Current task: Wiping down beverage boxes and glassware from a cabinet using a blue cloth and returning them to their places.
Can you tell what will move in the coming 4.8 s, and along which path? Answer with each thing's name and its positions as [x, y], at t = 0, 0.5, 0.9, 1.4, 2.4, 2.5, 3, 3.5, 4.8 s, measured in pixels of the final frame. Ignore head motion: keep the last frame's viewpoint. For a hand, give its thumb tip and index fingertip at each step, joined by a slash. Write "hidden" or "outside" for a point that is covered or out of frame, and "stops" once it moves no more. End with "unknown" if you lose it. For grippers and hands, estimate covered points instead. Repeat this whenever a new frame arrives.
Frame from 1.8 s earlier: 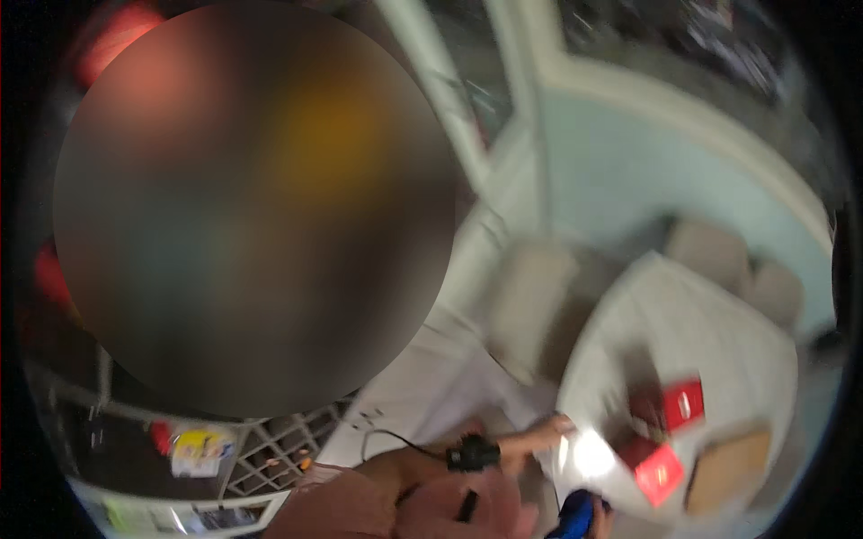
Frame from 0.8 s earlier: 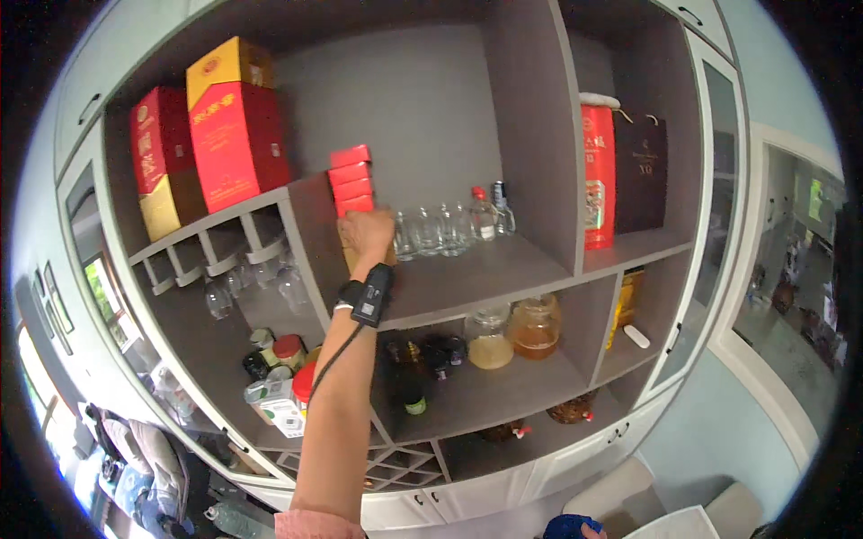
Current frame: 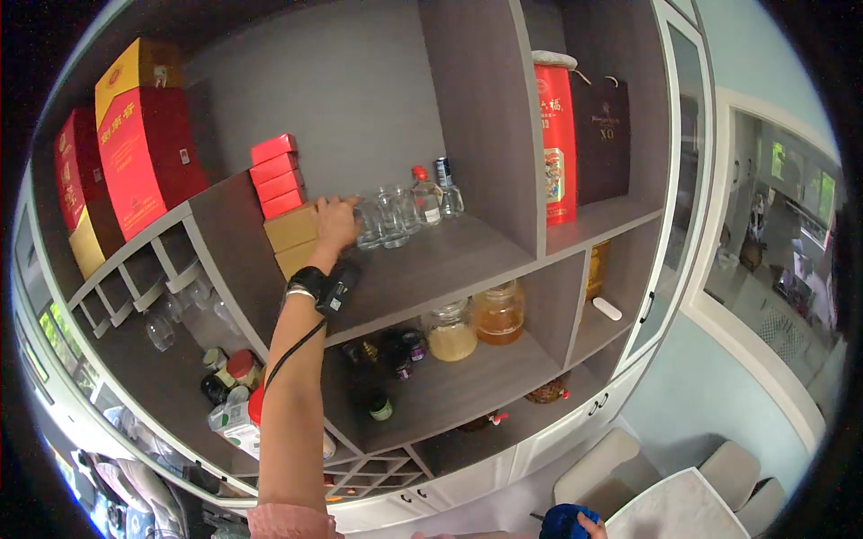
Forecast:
blue cloth: [566, 523] [565, 523] [564, 524] outside outside outside outside outside outside
clear drinking glass: [365, 226] [368, 230] [373, 232] [477, 348] outside outside outside outside outside
clear drinking glass: hidden hidden [344, 230] [335, 250] outside stops
left hand: [354, 221]/[354, 199] [367, 221]/[348, 216] [369, 222]/[350, 224] [357, 225]/[345, 225] outside outside outside outside outside
right hand: [576, 505]/[569, 504] [575, 507]/[567, 507] [580, 507]/[571, 506] [572, 524]/[562, 522] outside outside outside outside outside

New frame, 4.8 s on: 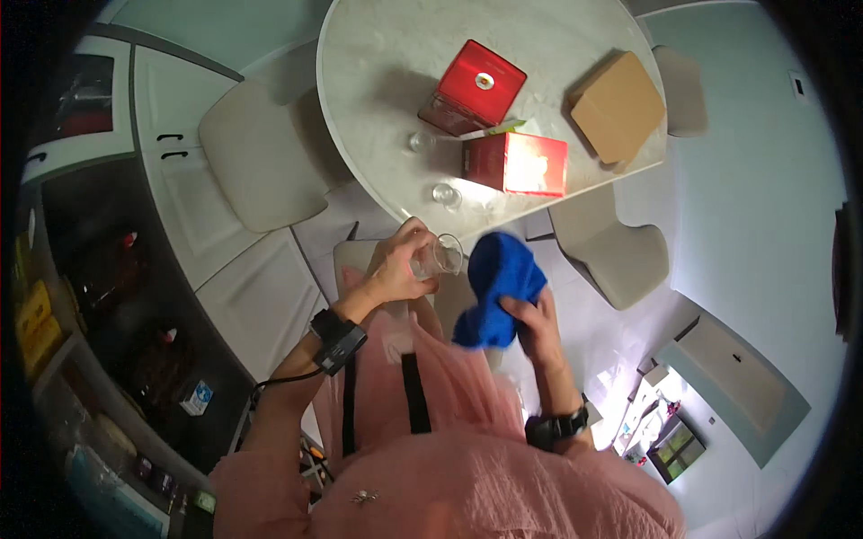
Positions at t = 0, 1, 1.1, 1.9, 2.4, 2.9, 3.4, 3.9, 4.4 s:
blue cloth: [499, 286] [491, 482] [449, 500] [384, 512] [349, 524] [330, 455] [392, 509] [320, 519] [167, 507]
clear drinking glass: [437, 257] [426, 451] [381, 471] [319, 528] outside [283, 482] [274, 497] [266, 474] [215, 499]
left hand: [436, 274]/[435, 240] [393, 442]/[385, 444] [369, 457]/[345, 471] [326, 526]/[294, 507] [281, 526]/[233, 523] [274, 476]/[244, 465] [257, 476]/[231, 488] [261, 467]/[241, 465] [242, 521]/[261, 489]
right hand: [504, 303]/[501, 271] [516, 484]/[449, 429] [489, 496]/[439, 488] [497, 492]/outside [425, 537]/outside [423, 456]/[319, 468] [365, 525]/[296, 457] [358, 535]/[293, 504] [303, 534]/outside

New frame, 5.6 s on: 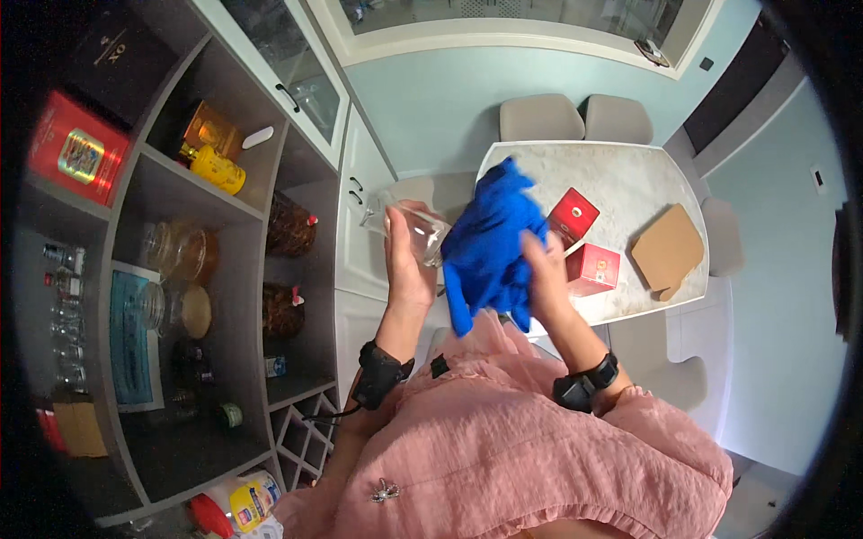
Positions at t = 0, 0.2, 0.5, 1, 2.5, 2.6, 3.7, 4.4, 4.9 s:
blue cloth: [492, 247] [491, 273] [501, 344] [516, 402] [519, 400] [519, 400] [618, 330] [617, 352] [670, 377]
clear drinking glass: [406, 228] [446, 224] [478, 218] [497, 242] [529, 229] stops
clear drinking glass: [538, 296] [538, 296] [538, 296] [538, 296] [539, 298] [538, 297] [623, 302] [655, 308] [652, 340]
left hand: [390, 209]/[419, 209] [406, 202]/[452, 208] [470, 196]/[478, 202] [508, 250]/[498, 240] [532, 317]/[532, 296] [532, 315]/[532, 295] [605, 295]/[604, 318] [635, 272]/[643, 305] [626, 343]/[638, 327]
right hand: [509, 242]/[494, 229] [481, 290]/[481, 268] [509, 341]/[507, 327] [520, 404]/[521, 395] [532, 403]/[525, 409] [532, 404]/[525, 409] [601, 335]/[617, 323] [602, 360]/[632, 346] [691, 390]/[685, 367]

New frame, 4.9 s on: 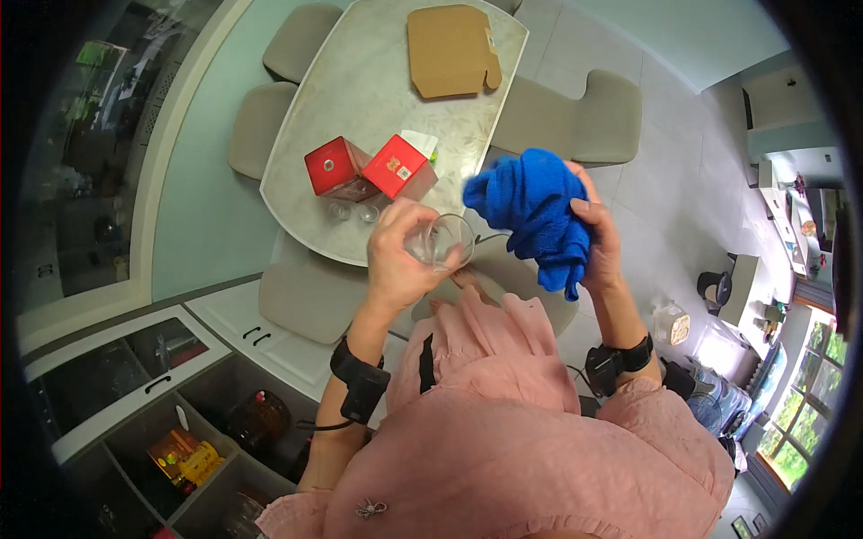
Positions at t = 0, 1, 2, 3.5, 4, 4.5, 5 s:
blue cloth: [535, 213] [476, 304] [419, 271] [368, 215] [369, 258] [320, 287] [352, 300]
clear drinking glass: [441, 243] [398, 296] [374, 295] [282, 331] [245, 336] [237, 319] [242, 303]
left hand: [450, 244]/[436, 222] [407, 267]/[405, 253] [390, 287]/[387, 264] [351, 289]/[344, 244] [302, 298]/[310, 253] [264, 266]/[277, 239] [269, 256]/[265, 248]
right hand: [577, 196]/[544, 172] [467, 290]/[440, 286] [448, 271]/[426, 267] [369, 208]/[357, 197] [348, 308]/[343, 231] [330, 315]/[310, 262] [338, 261]/[327, 270]

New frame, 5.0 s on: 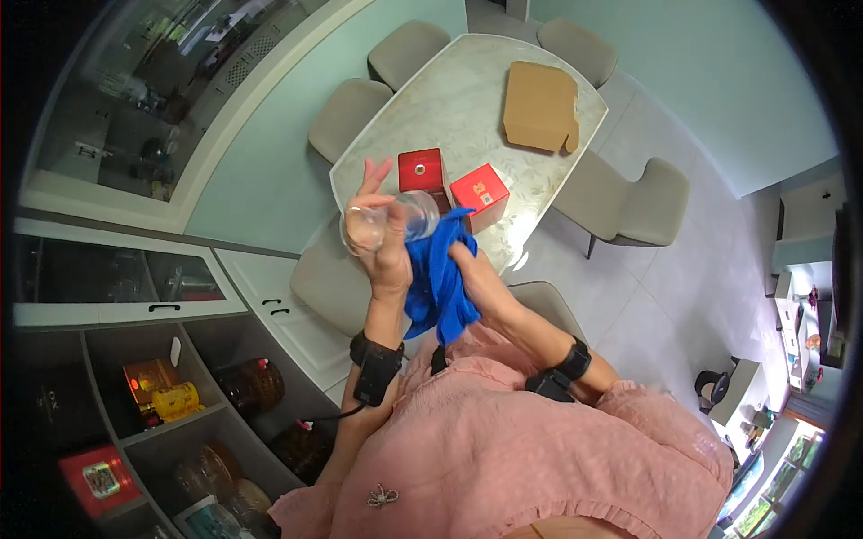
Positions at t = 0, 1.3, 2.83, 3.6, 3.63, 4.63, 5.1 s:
blue cloth: [440, 278] [560, 363] [331, 398] [311, 406] [300, 410] [331, 448] [327, 404]
clear drinking glass: [390, 222] [457, 245] hidden hidden hidden [454, 245] [454, 245]
clear drinking glass: hidden hidden outside outside outside [247, 445] [313, 418]
left hand: [400, 205]/[392, 199] [479, 250]/[461, 243] outside outside outside [239, 427]/[231, 438] [326, 418]/[305, 417]
right hand: [443, 238]/[421, 246] [569, 349]/[568, 356] [328, 392]/[331, 387] [304, 401]/[305, 398] [296, 406]/[296, 402] [309, 434]/[315, 435] [358, 391]/[326, 405]

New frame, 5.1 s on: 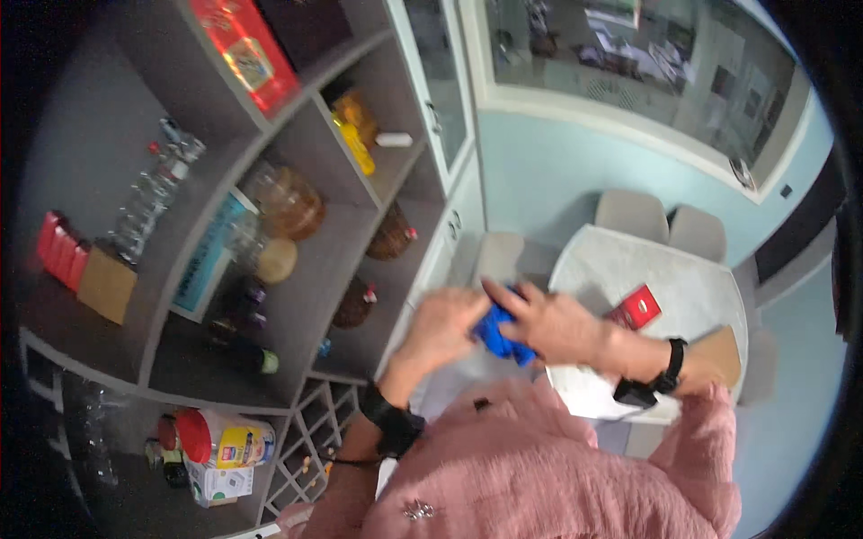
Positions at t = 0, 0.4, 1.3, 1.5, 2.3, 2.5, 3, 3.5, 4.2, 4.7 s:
blue cloth: [503, 331] [504, 380] [491, 331] [504, 371] [533, 398] [560, 392] [576, 370] [582, 366] [568, 420] [565, 485]
clear drinking glass: [475, 321] hidden hidden hidden hidden hidden [561, 321] [564, 325] [550, 313] [558, 331]
left hand: [478, 333]/[475, 314] [474, 349]/[480, 334] [482, 357]/[480, 340] [491, 392]/[489, 386] [516, 379]/[518, 364] [545, 361]/[551, 351] [581, 334]/[572, 323] [580, 336]/[573, 321] [569, 327]/[556, 313] [565, 340]/[561, 325]
right hand: [529, 354]/[507, 331] [499, 373]/[489, 360] [507, 347]/[499, 342] [507, 361]/[500, 358] [521, 389]/[509, 389] [563, 379]/[542, 376] [578, 375]/[580, 349] [592, 335]/[568, 326] [583, 400]/[567, 399] [579, 470]/[563, 469]

